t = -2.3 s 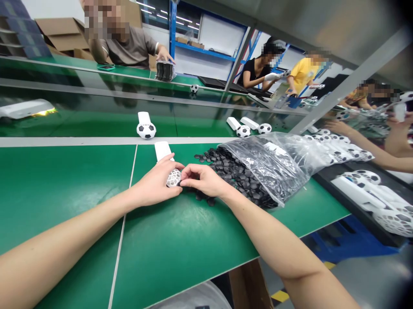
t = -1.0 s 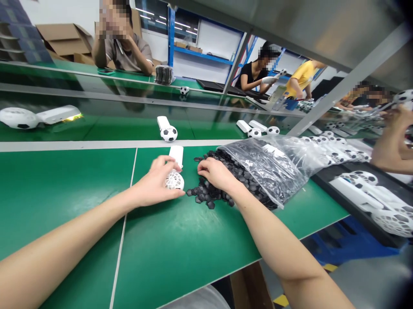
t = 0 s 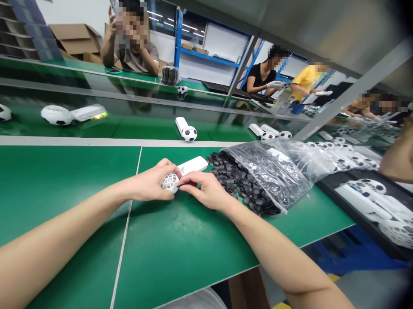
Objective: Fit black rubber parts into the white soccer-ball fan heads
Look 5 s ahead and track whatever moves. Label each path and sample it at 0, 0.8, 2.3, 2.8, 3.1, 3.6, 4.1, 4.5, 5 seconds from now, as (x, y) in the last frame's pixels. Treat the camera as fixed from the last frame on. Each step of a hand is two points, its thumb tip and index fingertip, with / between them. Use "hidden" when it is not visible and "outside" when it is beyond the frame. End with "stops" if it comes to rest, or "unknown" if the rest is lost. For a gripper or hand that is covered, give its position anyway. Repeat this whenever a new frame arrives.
white soccer-ball fan: (182, 173) (183, 172) (168, 125) stops
white soccer-ball fan: (72, 114) (72, 114) (124, 115) (138, 130) (151, 142) (183, 174) stops
left hand: (173, 194)/(181, 180) (180, 192)/(182, 179) (124, 125)/(126, 118) unknown
right hand: (182, 187)/(179, 188) (179, 186)/(178, 189) (214, 171)/(208, 171) (207, 171)/(200, 166) (195, 167)/(193, 166) (192, 179)/(190, 181) (185, 184)/(186, 171) (185, 184)/(185, 167) (186, 181)/(185, 167)

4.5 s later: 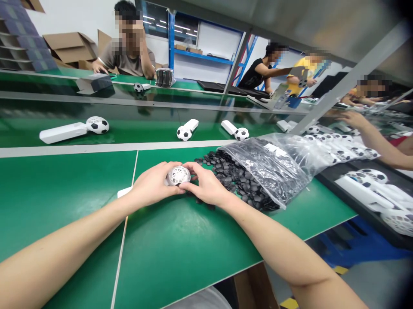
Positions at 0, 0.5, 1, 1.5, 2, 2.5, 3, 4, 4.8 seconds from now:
white soccer-ball fan: (177, 177) (178, 177) (176, 179) (170, 177) (172, 178) (173, 178) (175, 180) (168, 171) (173, 173)
black rubber pentagon: (179, 185) (178, 184) (171, 187) (164, 182) (167, 186) (168, 186) (168, 186) hidden hidden
black rubber pentagon: hidden hidden hidden hidden (179, 188) (179, 185) (180, 187) (168, 184) (166, 188)
left hand: (185, 190)/(181, 166) (184, 188)/(181, 166) (164, 182)/(185, 168) (158, 177)/(180, 164) (184, 196)/(183, 169) (186, 191)/(184, 173) (187, 190)/(184, 177) (181, 188)/(180, 170) (180, 195)/(185, 175)
right hand: (181, 185)/(181, 169) (182, 183)/(181, 169) (202, 180)/(200, 180) (194, 175)/(189, 174) (180, 190)/(176, 188) (178, 185)/(176, 169) (179, 187)/(175, 172) (203, 172)/(202, 173) (188, 184)/(184, 182)

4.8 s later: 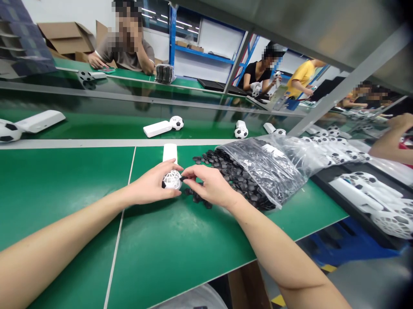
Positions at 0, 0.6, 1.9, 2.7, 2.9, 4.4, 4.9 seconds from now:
white soccer-ball fan: (171, 170) (170, 169) (179, 164) (176, 169) (175, 169) (190, 123) (190, 123)
black rubber pentagon: (182, 179) (175, 183) (165, 179) (164, 182) (163, 181) hidden hidden
left hand: (178, 192)/(183, 173) (182, 191)/(183, 175) (174, 182)/(178, 166) (175, 186)/(179, 172) (177, 184)/(178, 172) unknown
right hand: (186, 181)/(182, 180) (182, 183)/(174, 187) (199, 171)/(196, 169) (179, 180)/(176, 182) (177, 179)/(178, 179) (210, 174)/(205, 170) (205, 178)/(203, 172)

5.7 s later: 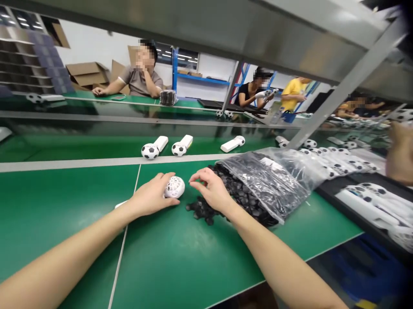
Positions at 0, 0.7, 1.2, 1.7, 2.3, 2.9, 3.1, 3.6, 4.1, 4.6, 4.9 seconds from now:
black rubber pentagon: hidden (175, 194) (176, 196) (169, 197) (166, 194) (166, 193) (165, 193) hidden hidden hidden hidden
black rubber pentagon: hidden hidden hidden hidden (183, 193) (177, 195) (176, 196) (171, 199) (164, 198) stops
left hand: (181, 198)/(176, 173) (180, 199)/(177, 178) (179, 201)/(178, 179) (162, 192)/(182, 177) (178, 208)/(180, 177) (185, 200)/(180, 183) (184, 201)/(179, 183) (184, 204)/(183, 184) (175, 206)/(185, 186) stops
right hand: (192, 183)/(190, 183) (179, 195)/(181, 188) (183, 188)/(184, 180) (201, 187)/(199, 184) (187, 191)/(185, 191) (178, 196)/(179, 181) (178, 195)/(179, 181) (207, 185)/(206, 186) (195, 188)/(189, 188) (188, 192)/(184, 187) (191, 183)/(190, 186)

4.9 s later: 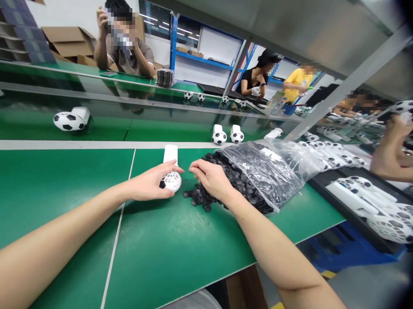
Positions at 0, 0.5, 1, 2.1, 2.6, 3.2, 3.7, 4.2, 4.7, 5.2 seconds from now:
white soccer-ball fan: (171, 171) (171, 170) (171, 169) (171, 169) (173, 170) (179, 172) (181, 170) (179, 170) (115, 119) (111, 124)
white soccer-ball fan: hidden hidden hidden hidden outside outside outside outside outside (23, 108)
black rubber pentagon: hidden (179, 184) (176, 184) (175, 182) (171, 185) (164, 183) (164, 181) hidden hidden hidden
left hand: (173, 193)/(183, 173) (180, 193)/(183, 174) (179, 190)/(183, 174) (177, 189)/(179, 175) (174, 194)/(178, 171) (167, 189)/(180, 171) (177, 186)/(178, 172) (176, 186)/(180, 175) (116, 131)/(109, 124) (45, 115)/(17, 105)
right hand: (190, 170)/(188, 173) (182, 183)/(179, 184) (177, 185)/(182, 184) (179, 196)/(185, 189) (189, 194)/(188, 194) (185, 182)/(180, 183) (179, 181)/(177, 182) (174, 183)/(181, 181) (198, 173)/(200, 166) (209, 170)/(204, 167)

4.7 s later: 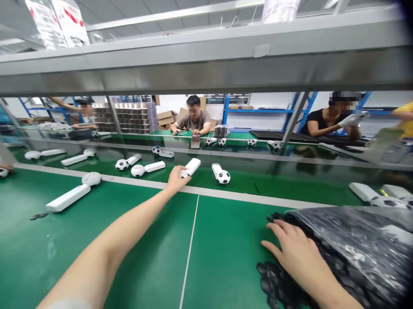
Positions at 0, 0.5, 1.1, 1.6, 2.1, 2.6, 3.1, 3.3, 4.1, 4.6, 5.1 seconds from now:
white soccer-ball fan: (147, 168) (155, 167) (173, 177) (233, 238) (246, 239) (240, 236) (242, 235) (242, 240) (232, 231) stops
black rubber pentagon: hidden hidden hidden hidden hidden (239, 245) (238, 241) (239, 247) (222, 234) (224, 239) (225, 238)
black rubber pentagon: hidden hidden hidden hidden (256, 229) (256, 229) (256, 229) (256, 229) (256, 229) (253, 234) (249, 239)
left hand: (189, 179)/(186, 173) (156, 166)/(147, 161) (167, 184)/(164, 171) (215, 246)/(218, 223) (245, 253)/(235, 218) (247, 257)/(240, 220) (245, 250)/(241, 223) (242, 255)/(240, 221) (216, 230)/(233, 215) (217, 230)/(237, 218) (245, 255)/(236, 220)
right hand: (265, 238)/(267, 228) (281, 238)/(272, 231) (283, 234)/(276, 232) (272, 236)/(264, 231) (265, 233)/(262, 233) (241, 246)/(241, 247) (242, 240)/(240, 219) (250, 226)/(248, 218) (270, 299)/(257, 271) (251, 233)/(245, 225) (250, 239)/(249, 237)

